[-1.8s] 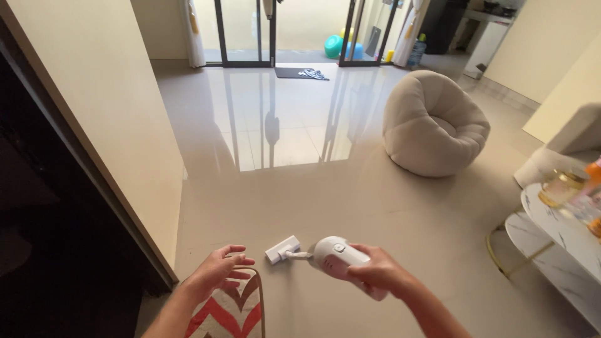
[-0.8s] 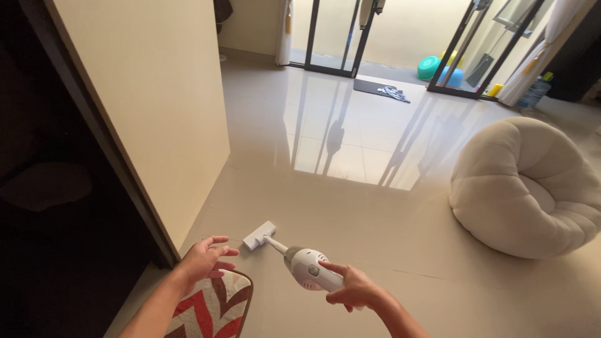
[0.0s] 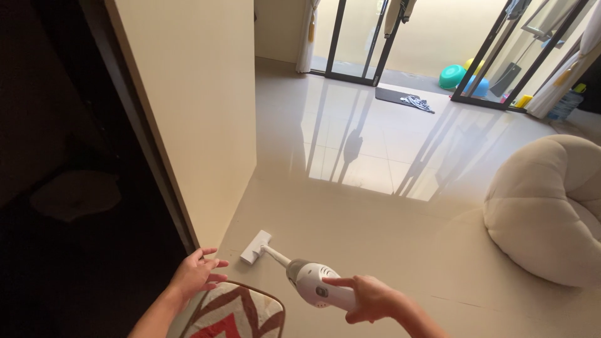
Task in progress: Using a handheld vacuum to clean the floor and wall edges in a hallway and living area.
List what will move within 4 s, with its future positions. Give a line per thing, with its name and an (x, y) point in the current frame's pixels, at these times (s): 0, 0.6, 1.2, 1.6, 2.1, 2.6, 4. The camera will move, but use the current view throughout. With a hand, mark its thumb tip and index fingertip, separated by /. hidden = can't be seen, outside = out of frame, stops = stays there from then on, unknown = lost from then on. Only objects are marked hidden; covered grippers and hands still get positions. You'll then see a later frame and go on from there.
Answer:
white handheld stick vacuum: (311, 282) (267, 288) (246, 281) (228, 274) (241, 255) (262, 211) (273, 197)
left hand: (215, 259)/(215, 250) (177, 261)/(183, 253) (169, 271)/(174, 264) (179, 292)/(184, 284) (165, 282)/(173, 278) (182, 243)/(188, 240) (196, 248)/(199, 246)
right hand: (356, 317)/(323, 278) (325, 322)/(284, 287) (261, 312)/(267, 270) (228, 286)/(237, 269) (244, 257)/(248, 253) (262, 216)/(269, 209) (287, 186)/(282, 193)

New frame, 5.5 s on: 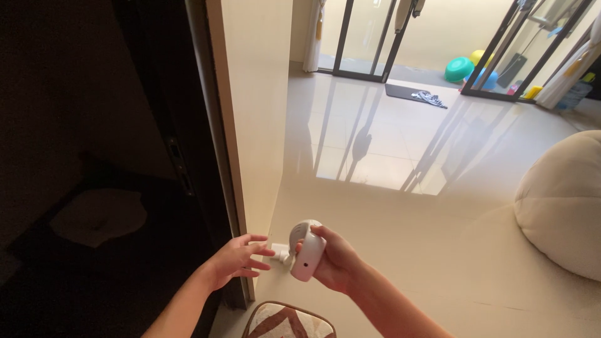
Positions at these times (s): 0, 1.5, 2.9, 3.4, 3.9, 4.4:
white handheld stick vacuum: (302, 243) (301, 197) (247, 252) (237, 304) (242, 286) (252, 260)
left hand: (267, 243)/(264, 239) (299, 213)/(294, 192) (233, 260)/(236, 233) (219, 317)/(222, 279) (227, 297)/(228, 263) (239, 271)/(239, 243)
right hand: (314, 228)/(303, 233) (398, 212)/(389, 212) (407, 274)/(396, 267) (414, 317)/(401, 305) (409, 301)/(398, 291) (405, 274)/(394, 267)

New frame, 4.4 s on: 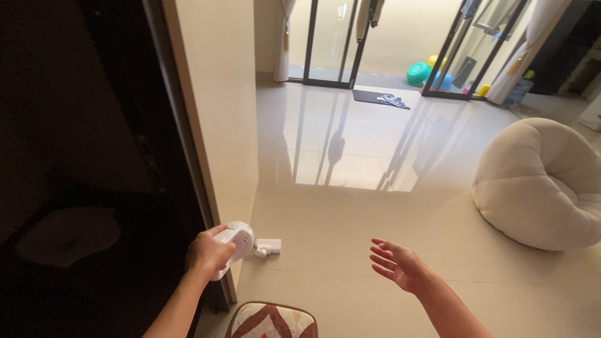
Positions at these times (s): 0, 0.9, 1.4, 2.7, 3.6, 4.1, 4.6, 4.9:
white handheld stick vacuum: (238, 240) (279, 198) (283, 192) (239, 244) (218, 302) (239, 257) (278, 215) (292, 207)
left hand: (226, 250)/(225, 226) (276, 209)/(267, 192) (279, 203)/(271, 188) (227, 261)/(227, 233) (201, 316)/(202, 280) (221, 273)/(227, 241) (267, 230)/(267, 208) (286, 221)/(280, 200)
right hand: (383, 246)/(374, 242) (389, 207)/(381, 208) (403, 217)/(396, 218) (383, 246)/(374, 242) (384, 286)/(372, 278) (389, 263)/(379, 258) (405, 233)/(396, 232) (419, 229)/(409, 229)

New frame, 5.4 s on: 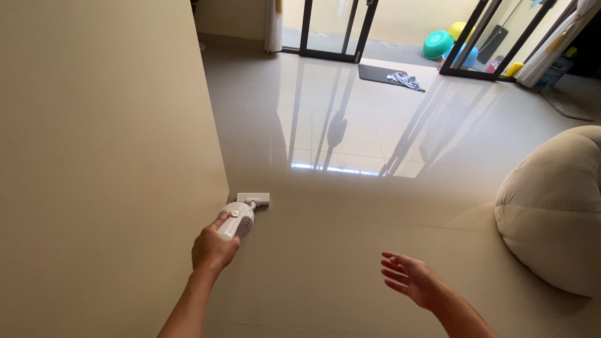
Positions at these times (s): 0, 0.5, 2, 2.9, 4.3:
white handheld stick vacuum: (238, 219) (208, 254) outside outside (294, 281)
left hand: (234, 242)/(228, 213) (196, 282)/(197, 244) outside outside (168, 305)/(203, 282)
right hand: (394, 258)/(385, 256) (380, 282)/(370, 276) outside outside/(289, 337) (301, 314)/(305, 276)

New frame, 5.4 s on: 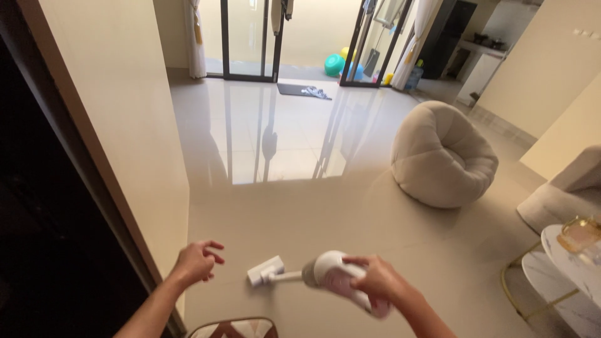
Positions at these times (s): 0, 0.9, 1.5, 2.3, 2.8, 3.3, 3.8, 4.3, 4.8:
white handheld stick vacuum: (329, 272) (373, 285) (329, 236) (305, 190) (282, 179) (265, 151) (269, 130) (265, 144) (285, 134)
left hand: (205, 264)/(220, 250) (234, 255)/(244, 244) (241, 228)/(247, 220) (213, 201)/(215, 194) (198, 182)/(198, 177) (188, 173)/(186, 169) (187, 186)/(181, 184) (232, 189)/(224, 184) (254, 192)/(237, 187)
right hand: (359, 288)/(343, 261) (395, 288)/(383, 263) (344, 250)/(336, 228) (323, 197)/(307, 187) (301, 183)/(284, 173) (284, 145)/(266, 142) (282, 115)/(264, 119) (276, 137)/(257, 139) (292, 122)/(273, 129)

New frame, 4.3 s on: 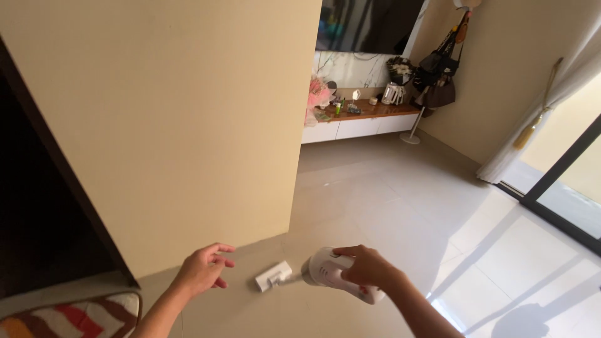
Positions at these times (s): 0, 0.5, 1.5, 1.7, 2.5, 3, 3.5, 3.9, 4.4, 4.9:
white handheld stick vacuum: (329, 269) (362, 288) (369, 264) (339, 263) (260, 241) (243, 232) (275, 202) (294, 185) (264, 203) (242, 217)
left hand: (220, 262)/(233, 251) (208, 286)/(218, 265) (190, 307)/(189, 287) (177, 311)/(176, 293) (103, 336)/(97, 321) (151, 331)/(138, 320) (181, 325)/(162, 315) (200, 289)/(185, 280) (180, 324)/(162, 314) (158, 320)/(143, 314)
right hand: (348, 277)/(333, 255) (392, 288)/(359, 265) (395, 256)/(373, 236) (370, 253)/(347, 236) (295, 231)/(264, 227) (272, 220)/(245, 222) (297, 186)/(273, 185) (314, 164)/(291, 165) (286, 187)/(261, 184) (268, 203)/(242, 199)

